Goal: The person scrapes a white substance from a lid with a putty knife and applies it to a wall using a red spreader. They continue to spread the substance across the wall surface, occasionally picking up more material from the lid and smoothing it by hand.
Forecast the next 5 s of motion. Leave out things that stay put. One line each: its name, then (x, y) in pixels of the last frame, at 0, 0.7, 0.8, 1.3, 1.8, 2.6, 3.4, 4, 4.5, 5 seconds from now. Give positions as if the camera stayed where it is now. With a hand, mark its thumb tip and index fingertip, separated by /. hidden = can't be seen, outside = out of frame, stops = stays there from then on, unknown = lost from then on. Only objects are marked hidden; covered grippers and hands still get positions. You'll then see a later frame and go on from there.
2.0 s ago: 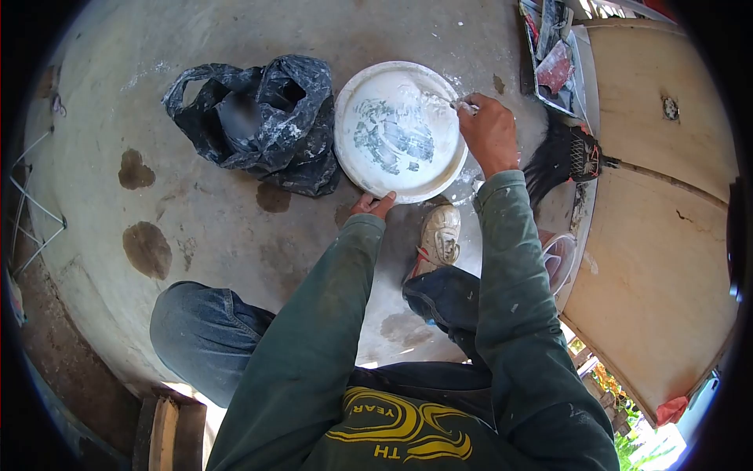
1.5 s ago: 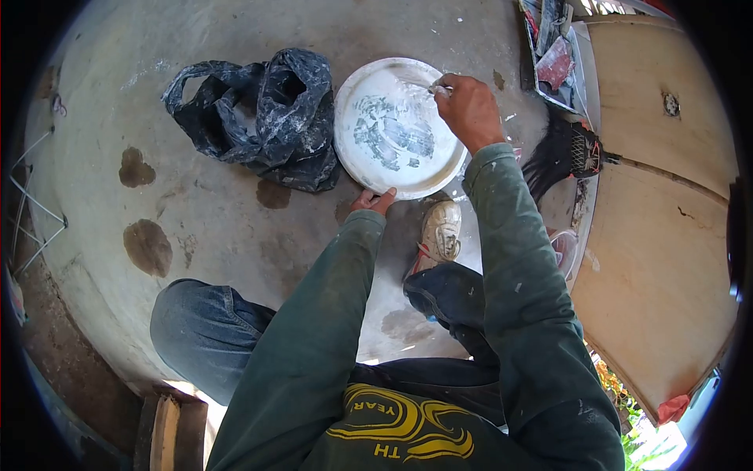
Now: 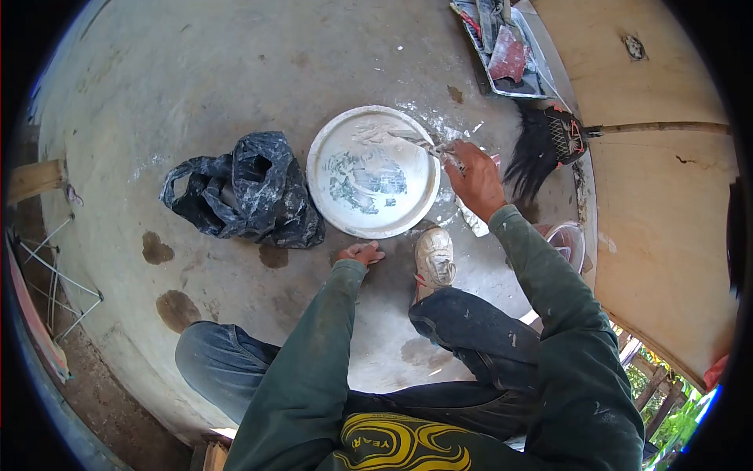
metal putty knife: (431, 148) (392, 203) (378, 199) (380, 190) (373, 169) (367, 174) (371, 177) (308, 94) (316, 94) (314, 98)
red plastic spreader: (495, 165) (495, 165) (495, 165) (498, 172) (480, 139) (405, 180) (408, 178) (447, 165) (416, 129) (406, 156)
left hand: (375, 241)/(373, 247) (395, 184)/(400, 189) (377, 185)/(383, 192) (372, 188)/(385, 197) (366, 166)/(374, 169) (368, 201)/(354, 173) (361, 207)/(359, 174) (314, 110)/(300, 95) (309, 126)/(304, 97) (326, 233)/(310, 218)
right hand: (447, 166)/(452, 150) (476, 211)/(481, 201) (500, 214)/(507, 205) (479, 190)/(503, 180) (471, 153)/(463, 147) (401, 180)/(400, 175) (405, 175)/(404, 167) (444, 166)/(446, 157) (419, 144)/(422, 132) (384, 170)/(388, 164)

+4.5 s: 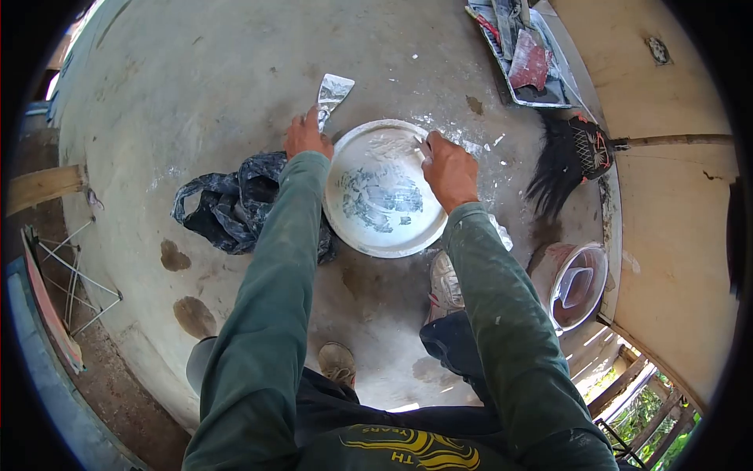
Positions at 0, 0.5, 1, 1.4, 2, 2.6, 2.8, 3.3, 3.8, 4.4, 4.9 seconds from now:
metal putty knife: (326, 108) (323, 112) (327, 107) (333, 120) (318, 180) (324, 194) (329, 195) (347, 200) (355, 202) stops
red plastic spreader: (422, 151) (418, 178) (419, 197) (401, 194) (404, 210) (406, 202) (412, 197) (400, 192) (407, 185) (404, 192) (408, 186)
left hand: (320, 141)/(314, 112) (337, 251)/(321, 235) (318, 135)/(305, 121) (323, 150)/(341, 143) (326, 196)/(323, 202) (317, 212)/(338, 215) (319, 207)/(341, 217) (333, 208)/(356, 226) (341, 210)/(362, 230) stops
right hand: (432, 161)/(435, 148) (396, 188)/(401, 181) (403, 218)/(403, 207) (387, 209)/(402, 184) (406, 239)/(410, 203) (413, 230)/(408, 215) (427, 208)/(424, 194) (414, 187)/(410, 181) (423, 183)/(418, 178) (416, 189)/(409, 183) (421, 182)/(417, 178)

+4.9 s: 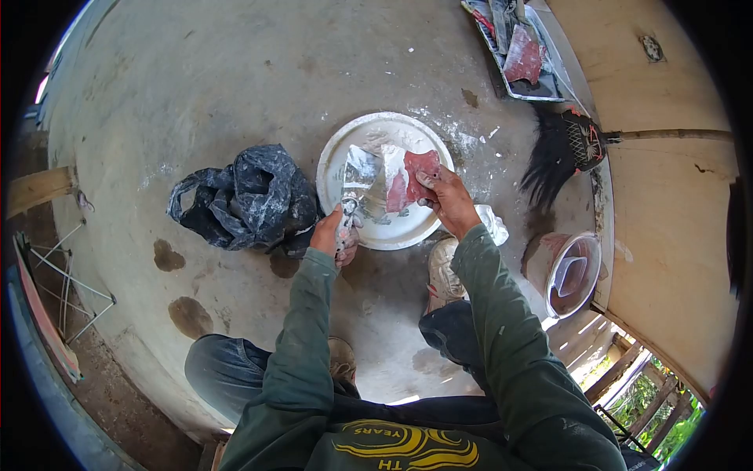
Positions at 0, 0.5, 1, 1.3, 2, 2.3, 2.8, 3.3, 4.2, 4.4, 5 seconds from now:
round white bucket lid: (386, 180) (386, 180) (386, 180) (386, 180) (386, 180) (386, 180) (386, 180) (386, 181) (411, 185) (413, 187) (388, 208)
metal putty knife: (353, 197) (361, 204) (320, 188) (329, 194) (423, 163) (495, 121) (539, 97) (525, 98) stops
red plastic spreader: (409, 178) (402, 187) (437, 156) (439, 161) (462, 146) (462, 146) (462, 146) (462, 146) (462, 146) (462, 146) (442, 77)
left hand: (339, 205)/(358, 225) (352, 209)/(363, 230) (309, 197)/(327, 217) (320, 201)/(337, 221) (415, 194)/(405, 181) (408, 204)/(397, 181) (348, 230)/(338, 242) (353, 233)/(347, 242) (367, 205)/(367, 201) (364, 210)/(364, 203) (290, 300)/(303, 272)
right hand: (422, 174)/(416, 170) (412, 183)/(407, 178) (451, 166)/(454, 149) (455, 174)/(440, 159) (426, 173)/(422, 173) (492, 128)/(488, 128) (537, 106)/(539, 97) (495, 171)/(502, 157) (478, 192)/(490, 172) (478, 179)/(484, 140) (543, 142)/(480, 78)

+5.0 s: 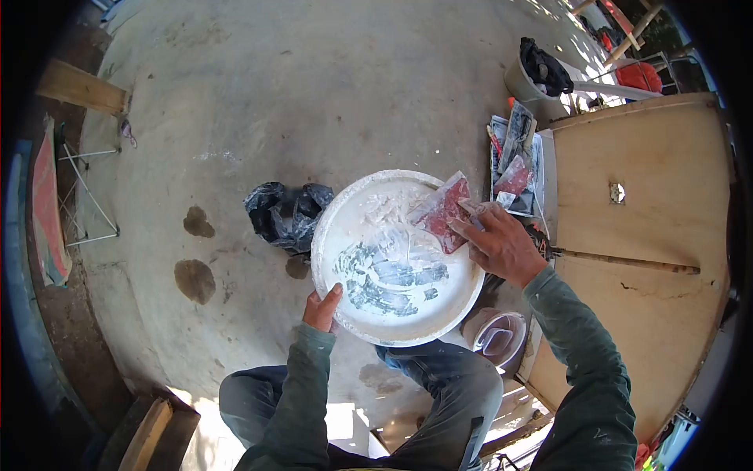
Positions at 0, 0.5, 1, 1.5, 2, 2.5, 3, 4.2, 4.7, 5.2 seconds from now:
round white bucket lid: (398, 258) (344, 284) (45, 362) hidden hidden (60, 242) (86, 199) (104, 292) stops
red plastic spreader: (445, 214) (290, 452) hidden hidden hidden hidden (32, 214) (40, 225) (37, 272) (43, 309)
folding table covered with a red cement sack: (48, 206) (48, 206) (48, 206) (48, 206) (48, 206) (48, 206) (48, 206) (53, 233) (53, 275) (60, 300)
left hand: (336, 286)/(339, 275) (232, 387)/(247, 353) unknown
right hand: (477, 250)/(458, 221) (475, 466)/(402, 470) unknown

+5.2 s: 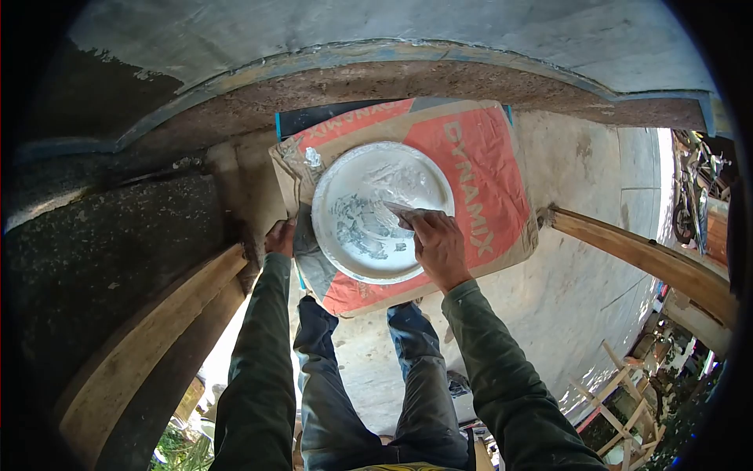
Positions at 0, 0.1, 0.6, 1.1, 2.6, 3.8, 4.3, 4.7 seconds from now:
red plastic spreader: (406, 214) (399, 215) (398, 215) (412, 190) (397, 181) (403, 183) (406, 178) (402, 185)
right hand: (419, 229)/(411, 215) (412, 232)/(402, 216) (410, 234)/(400, 214) (427, 210)/(417, 192) (414, 188)/(407, 177) (423, 187)/(415, 177) (424, 184)/(417, 174) (420, 200)/(412, 188)

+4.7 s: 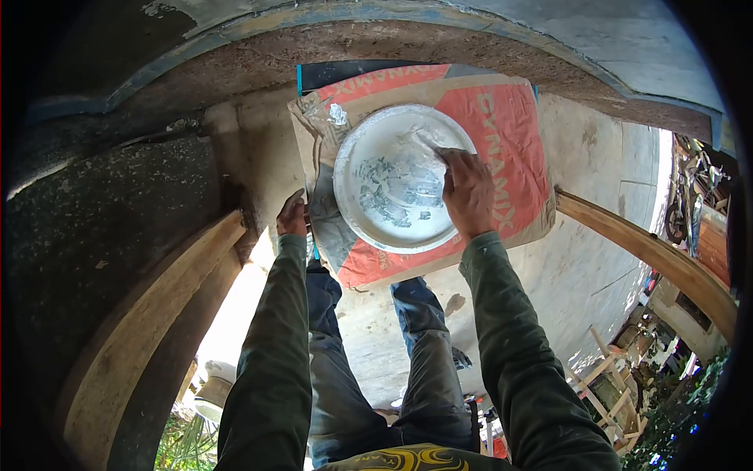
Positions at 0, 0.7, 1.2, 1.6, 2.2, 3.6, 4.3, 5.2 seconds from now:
red plastic spreader: (434, 151) (434, 174) (475, 201) (488, 248) (142, 171) (152, 79) (159, 59) (136, 102)
left hand: (298, 198)/(299, 189) (288, 224)/(288, 215) (284, 275)/(275, 263) (413, 332)/(389, 291) (156, 196)/(162, 180) (142, 100)/(147, 102) (146, 68)/(156, 71) (125, 119)/(140, 116)
right hand: (451, 168)/(445, 155) (449, 185)/(441, 172) (476, 205)/(472, 191) (528, 251)/(521, 227) (160, 173)/(159, 167) (156, 79)/(153, 80) (158, 51)/(156, 52) (138, 100)/(137, 101)

